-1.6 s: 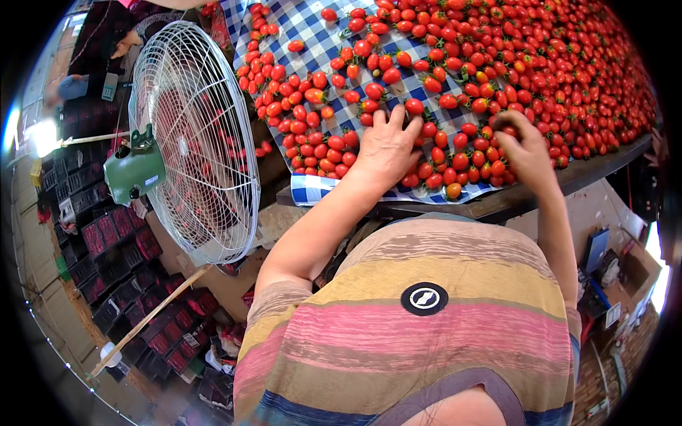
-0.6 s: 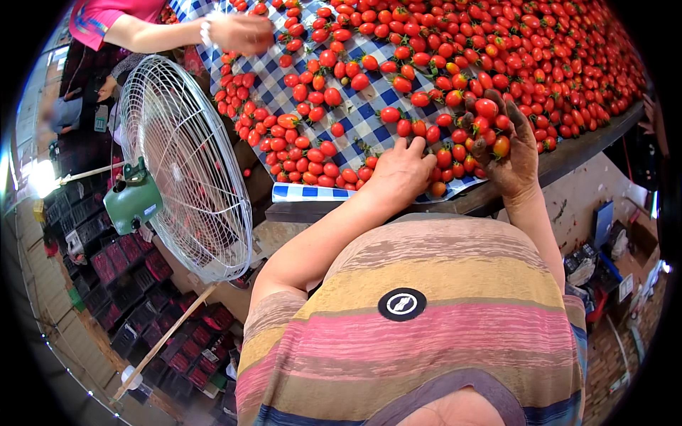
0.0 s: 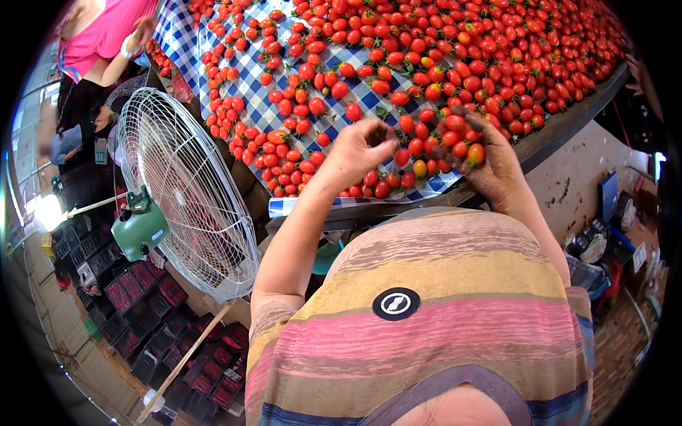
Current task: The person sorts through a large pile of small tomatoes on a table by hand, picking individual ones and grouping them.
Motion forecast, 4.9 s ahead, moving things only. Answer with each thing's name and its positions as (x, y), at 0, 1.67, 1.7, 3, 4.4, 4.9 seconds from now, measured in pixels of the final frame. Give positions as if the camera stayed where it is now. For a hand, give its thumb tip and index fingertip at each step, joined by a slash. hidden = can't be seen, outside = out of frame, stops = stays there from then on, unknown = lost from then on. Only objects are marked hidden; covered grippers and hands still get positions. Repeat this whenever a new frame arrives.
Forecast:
handful of small red tomatoes: (461, 140) (486, 108) (493, 106) hidden (435, 122) (519, 116)
cluster of small red tomatoes: (282, 158) (282, 158) (282, 158) (282, 158) (276, 134) (276, 151)
left hand: (396, 148)/(391, 140) (415, 134)/(414, 115) (424, 154)/(425, 140) (339, 193)/(335, 183) (328, 107)/(303, 80) (356, 188)/(354, 175)
right hand: (466, 115)/(450, 108) (491, 79)/(468, 83) (501, 80)/(481, 82) (434, 173)/(428, 158) (444, 86)/(415, 89) (540, 97)/(513, 83)

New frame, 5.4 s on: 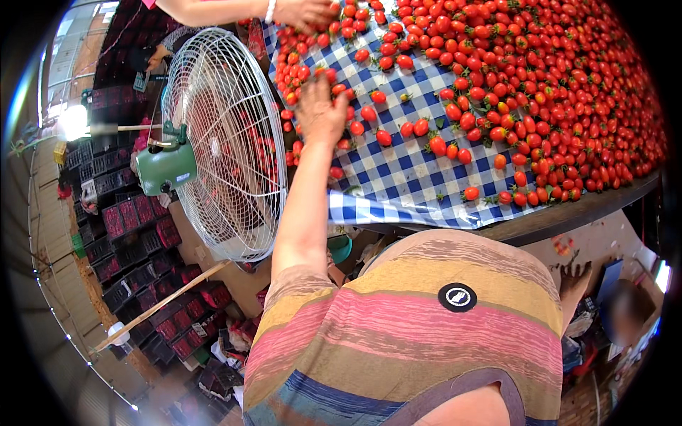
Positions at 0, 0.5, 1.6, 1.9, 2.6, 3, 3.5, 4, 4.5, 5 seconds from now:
handful of small red tomatoes: hidden hidden hidden hidden (458, 136) hidden hidden hidden (470, 163) (582, 260)
cluster of small red tomatoes: (314, 106) (316, 133) hidden hidden hidden hidden hidden hidden hidden hidden
left hand: (341, 97)/(318, 77) (502, 211)/(522, 186) (378, 178)/(362, 146) (375, 114)/(366, 90) (432, 126)/(423, 108) (412, 203)/(410, 179) (396, 128)/(395, 101) (375, 163)/(375, 147) (454, 166)/(451, 139) (400, 160)/(404, 144)
right hand: (591, 264)/(587, 259) (566, 169)/(586, 127) (500, 186)/(513, 159) (458, 148)/(455, 119) (482, 129)/(464, 132) (454, 206)/(445, 195) (458, 192)/(445, 182) (437, 211)/(421, 207) (484, 143)/(459, 145) (590, 253)/(586, 240)

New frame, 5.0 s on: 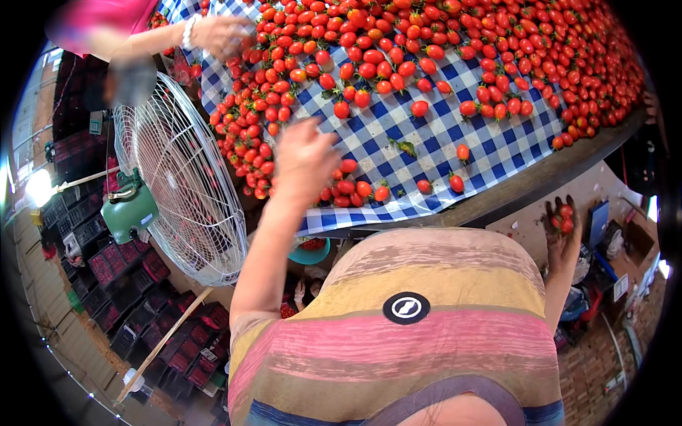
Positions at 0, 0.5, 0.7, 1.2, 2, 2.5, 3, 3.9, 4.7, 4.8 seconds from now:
handful of small red tomatoes: hidden hidden hidden hidden hidden hidden hidden (465, 132) (557, 217) hidden
left hand: (342, 158)/(341, 141) (333, 147)/(331, 143) (349, 59)/(344, 48) outside (355, 69)/(337, 44) (345, 188)/(337, 158) (327, 91)/(323, 75) (387, 110)/(388, 88) (413, 133)/(415, 119) (410, 135)/(411, 124)
right hand: (570, 211)/(564, 197) (546, 142)/(550, 120) (479, 119)/(473, 95) (485, 82)/(481, 74) (508, 58)/(493, 55) (496, 68)/(488, 62) (434, 133)/(434, 118) (484, 103)/(458, 101) (569, 207)/(569, 194) (570, 200)/(577, 188)

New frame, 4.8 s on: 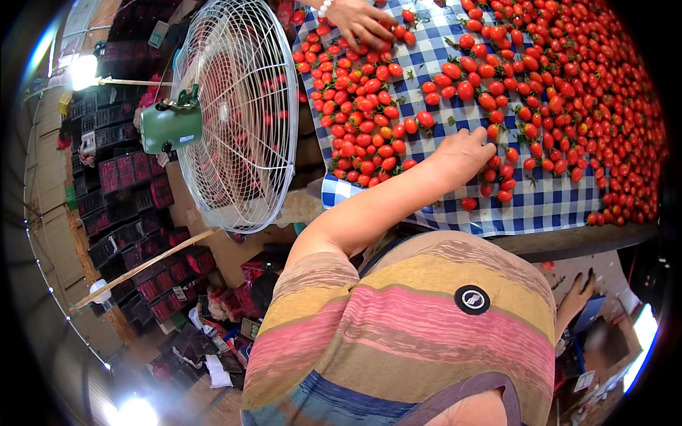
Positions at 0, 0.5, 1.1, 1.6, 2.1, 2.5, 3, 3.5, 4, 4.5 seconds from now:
handful of small red tomatoes: hidden hidden (499, 192) (461, 166) (593, 242) hidden hidden hidden hidden hidden
heap of small red tomatoes: hidden hidden hidden hidden hidden (600, 129) (594, 117) (515, 92) (448, 117) (426, 125)
left hand: (478, 162)/(481, 153) (340, 118)/(331, 105) (368, 116)/(369, 110) (428, 137)/(421, 111) (440, 178)/(454, 154) (409, 173)/(419, 167) (513, 95)/(520, 63) (479, 67)/(468, 41) (481, 142)/(490, 102) (416, 91)/(403, 59)
right hand: (581, 276)/(589, 269) (484, 183)/(480, 166) (501, 171)/(499, 165) (487, 144)/(462, 147) (608, 246)/(602, 225) (568, 287)/(578, 284) unknown

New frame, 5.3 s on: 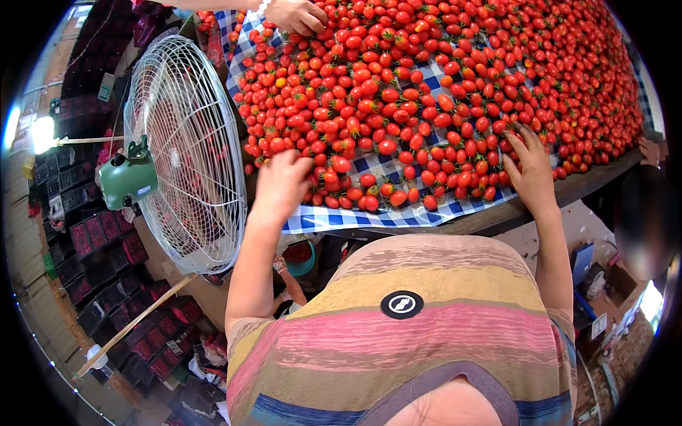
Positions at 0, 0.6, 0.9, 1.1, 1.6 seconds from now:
left hand: (311, 177)/(314, 159) (383, 132)/(389, 112) (390, 139)/(390, 109) (405, 139)/(403, 102) (422, 141)/(412, 107)
right hand: (507, 157)/(508, 132) (464, 161)/(462, 145) (456, 128)/(454, 108) (464, 115)/(463, 97) (495, 114)/(494, 105)

